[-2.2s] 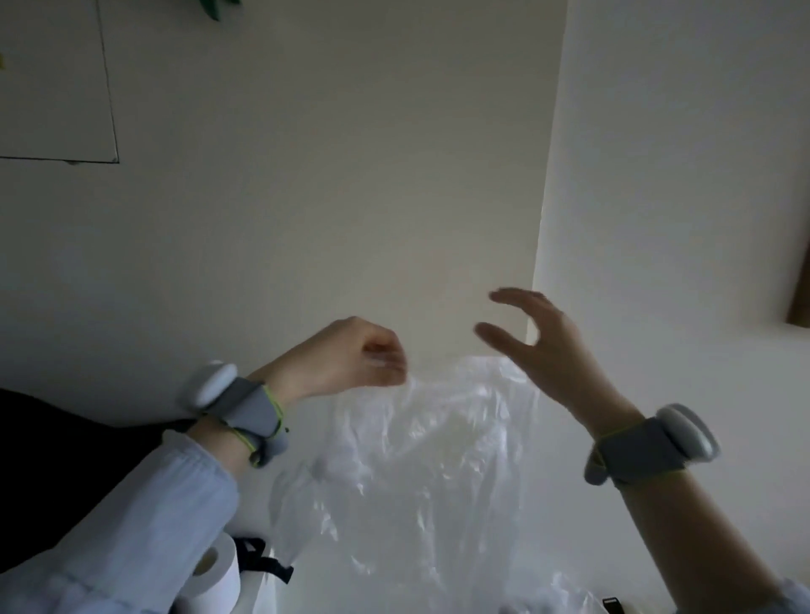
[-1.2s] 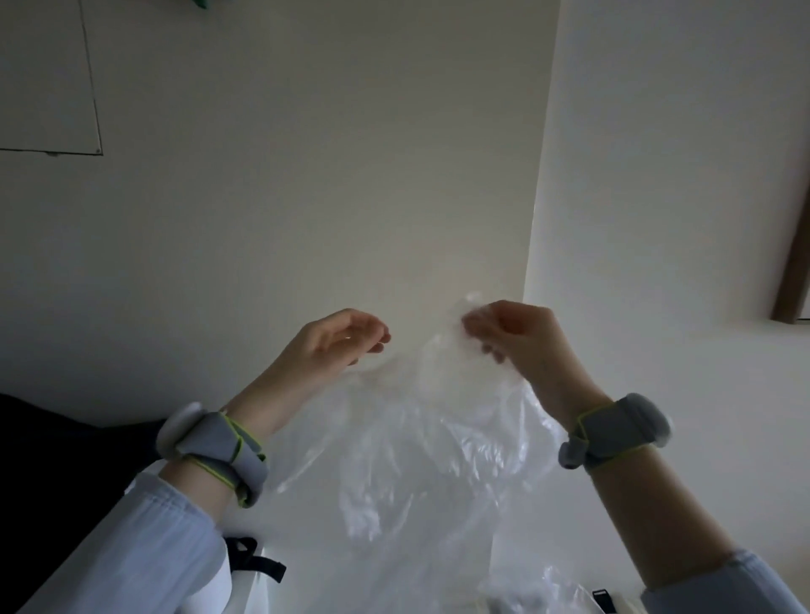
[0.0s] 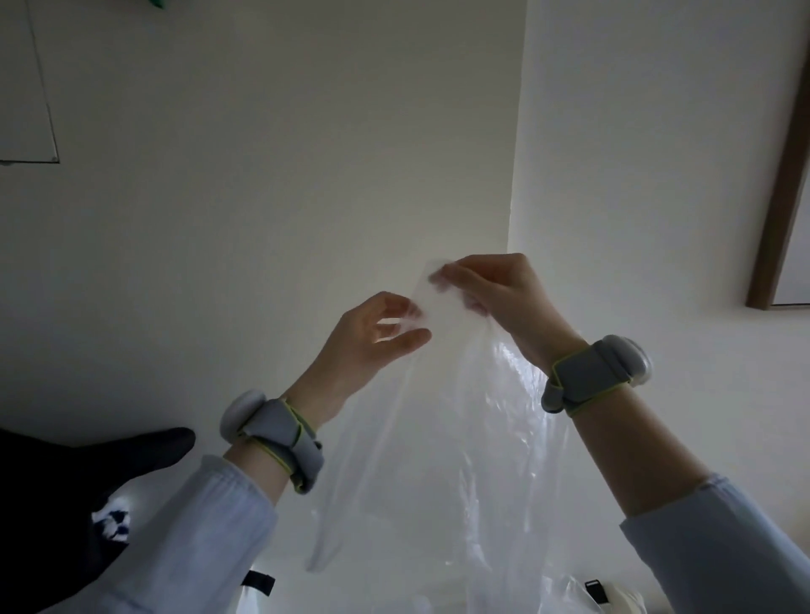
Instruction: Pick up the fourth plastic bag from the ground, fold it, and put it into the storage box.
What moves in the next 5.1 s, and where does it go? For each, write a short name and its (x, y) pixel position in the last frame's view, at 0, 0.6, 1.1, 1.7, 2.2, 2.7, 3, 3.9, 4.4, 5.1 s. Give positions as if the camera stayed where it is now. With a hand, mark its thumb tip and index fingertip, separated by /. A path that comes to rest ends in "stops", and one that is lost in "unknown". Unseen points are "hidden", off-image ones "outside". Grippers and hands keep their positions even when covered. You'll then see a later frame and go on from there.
clear plastic bag: (449, 443) (458, 447) (470, 445) (481, 452) (405, 411) (383, 422) (395, 431) (392, 363) (405, 399) (392, 423)
left hand: (431, 331)/(421, 310) (424, 400)/(438, 402) (398, 469)/(401, 464) (404, 374)/(411, 346) (382, 319)/(403, 327) (308, 328)/(330, 323) (284, 341)/(328, 331) (298, 406)/(295, 396) (312, 374)/(296, 389) (300, 329)/(326, 373)
right hand: (443, 268)/(430, 280) (466, 273)/(460, 282) (501, 247)/(503, 254) (430, 260)/(437, 266) (538, 345)/(514, 341) (499, 380)/(474, 385) (481, 397)/(473, 397) (504, 417)/(499, 417) (481, 424)/(472, 407) (484, 376)/(480, 335)

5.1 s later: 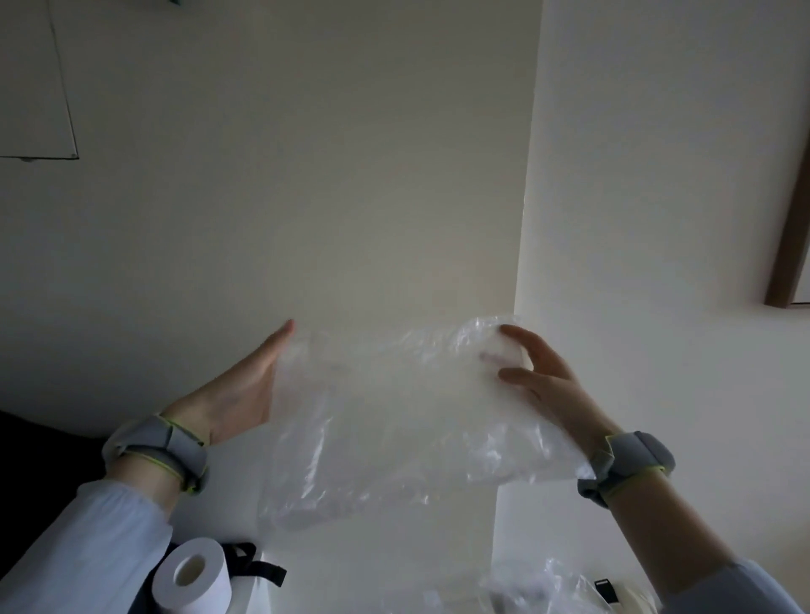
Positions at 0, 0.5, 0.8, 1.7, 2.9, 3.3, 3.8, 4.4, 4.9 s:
clear plastic bag: (405, 418) (404, 416) (407, 399) (374, 451) (421, 418) (395, 432) (433, 419) (429, 445) (426, 465)
left hand: (315, 323)/(340, 367) (335, 354)/(335, 324) (311, 335)/(319, 347) (360, 311)/(340, 313) (358, 341)/(327, 296) (406, 368)/(399, 346) (394, 354)/(407, 322) (383, 327)/(411, 338) (402, 363)/(395, 371)
right hand: (497, 373)/(493, 331) (477, 398)/(480, 334) (483, 366)/(489, 311) (423, 418)/(402, 351) (473, 358)/(456, 342) (458, 334)/(451, 314) (454, 352)/(441, 365) (438, 364)/(451, 397) (411, 418)/(422, 411)

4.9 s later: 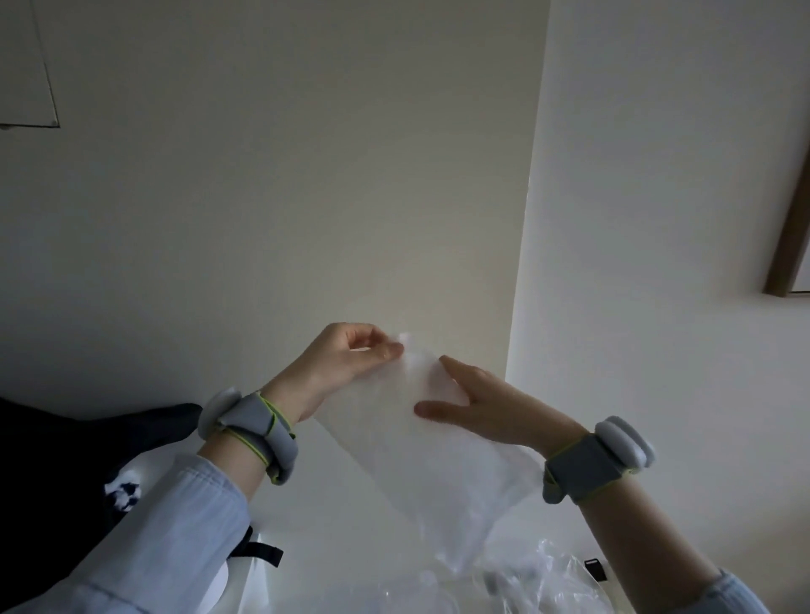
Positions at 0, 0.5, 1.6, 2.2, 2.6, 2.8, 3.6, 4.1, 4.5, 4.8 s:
clear plastic bag: (428, 449) (422, 438) (409, 384) (407, 391) (399, 405) (396, 411) outside outside outside outside
left hand: (404, 347)/(396, 355) (406, 346)/(406, 363) (359, 318)/(357, 331) (334, 318)/(333, 323) (350, 341)/(350, 355) (330, 361)/(329, 401) (317, 589)/(306, 591) outside outside outside
right hand: (413, 403)/(424, 395) (433, 408)/(422, 387) (471, 348)/(464, 374) (471, 336)/(461, 360) (472, 353)/(476, 349) (464, 352)/(437, 371) (426, 584)/(432, 609) outside outside outside

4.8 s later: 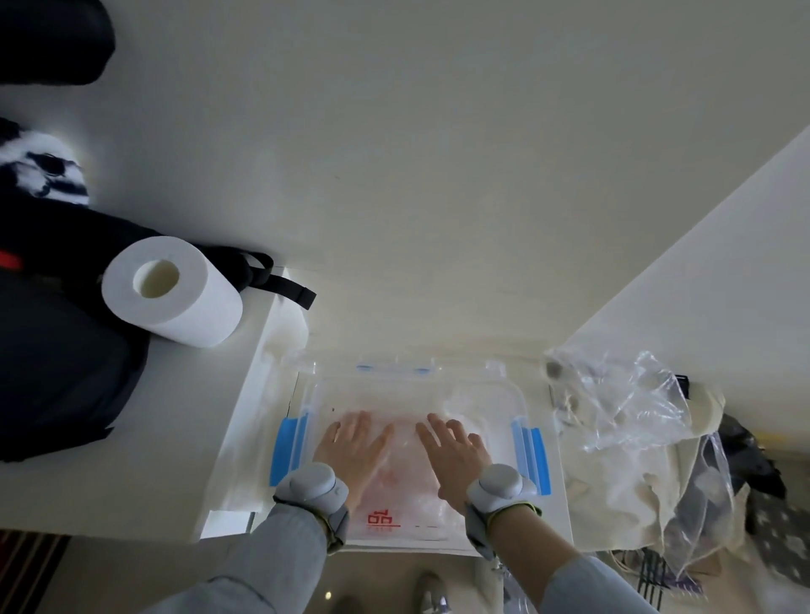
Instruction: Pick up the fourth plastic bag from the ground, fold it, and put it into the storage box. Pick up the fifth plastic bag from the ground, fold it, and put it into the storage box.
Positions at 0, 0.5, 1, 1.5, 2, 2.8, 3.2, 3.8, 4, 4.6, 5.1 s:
clear plastic bag: (399, 468) (407, 462) (481, 497) (481, 497) (481, 497) (481, 497) hidden hidden hidden hidden hidden
clear plastic bag: (620, 400) (620, 400) (620, 400) (620, 400) (620, 400) (767, 325) (690, 306) outside outside outside outside
left hand: (366, 473)/(393, 413) (362, 488)/(384, 408) (393, 449)/(408, 424) (603, 425)/(613, 397) (597, 424)/(599, 395) outside unknown
right hand: (443, 473)/(418, 413) (440, 463)/(422, 412) (470, 465)/(455, 429) (665, 458)/(636, 404) (623, 450)/(612, 418) outside outside unknown

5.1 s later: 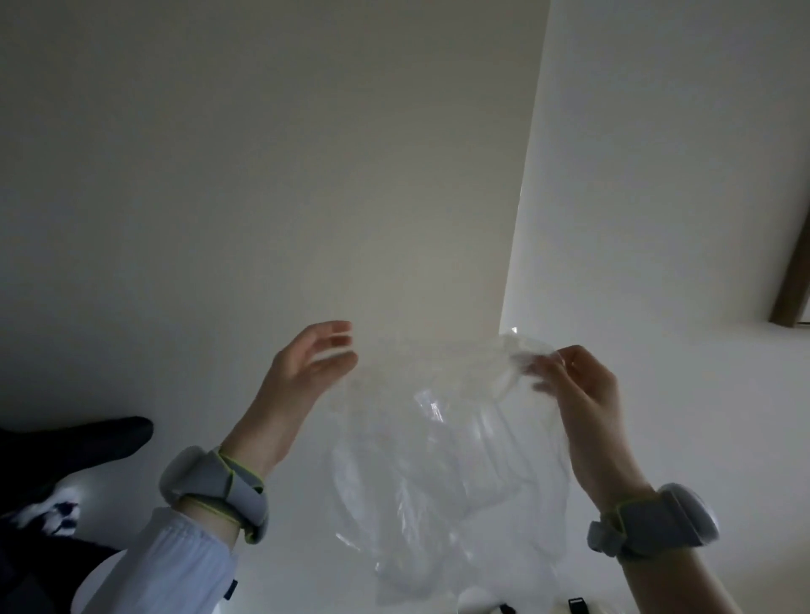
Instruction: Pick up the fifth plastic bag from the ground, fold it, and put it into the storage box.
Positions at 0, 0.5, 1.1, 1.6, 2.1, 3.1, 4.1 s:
clear plastic bag: (449, 462) (447, 460) (416, 471) (436, 490) (501, 430) (506, 442) (485, 483)
left hand: (364, 351)/(359, 326) (404, 382)/(407, 385) (363, 359)/(356, 355) (399, 362)/(389, 341) (397, 512)/(388, 524) (423, 463)/(420, 427) (504, 359)/(487, 330)
right hand: (532, 356)/(531, 370) (549, 360)/(528, 327) (546, 393)/(552, 383) (455, 369)/(452, 364) (528, 273)/(524, 272) (505, 290)/(506, 296) (471, 335)/(470, 346)

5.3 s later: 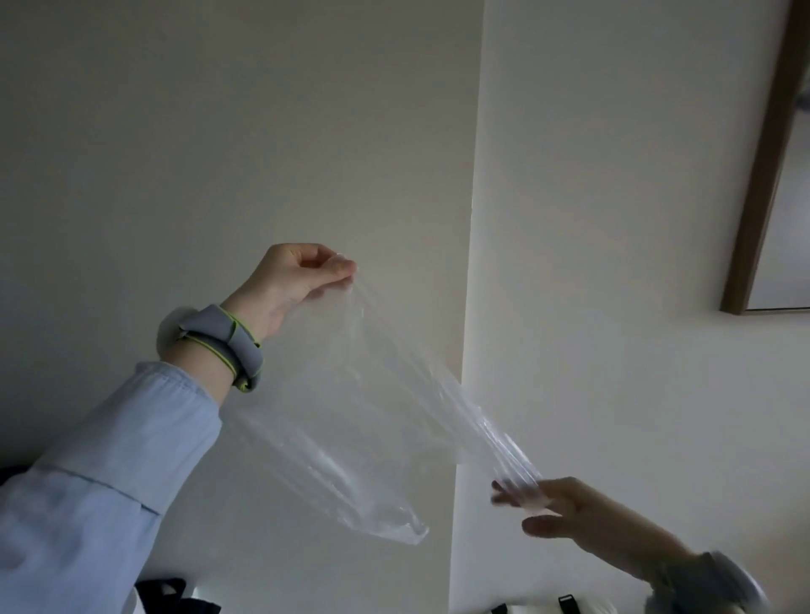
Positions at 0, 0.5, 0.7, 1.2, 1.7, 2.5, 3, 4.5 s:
clear plastic bag: (361, 411) (360, 393) (381, 382) (444, 339) (468, 382) (456, 341) (428, 389) (460, 422)
left hand: (354, 265)/(348, 266) (394, 251)/(383, 257) (330, 274)/(294, 239) (381, 393)/(400, 377) (388, 417)/(411, 404) (344, 368)/(351, 395) (356, 375)/(349, 358) (371, 393)/(349, 345)
right hand: (516, 535)/(496, 505) (422, 386)/(416, 383) (415, 342)/(408, 338) (494, 305)/(483, 305) (530, 367)/(523, 368) (575, 341)/(560, 363) (544, 331)/(514, 365) (503, 356)/(482, 344)

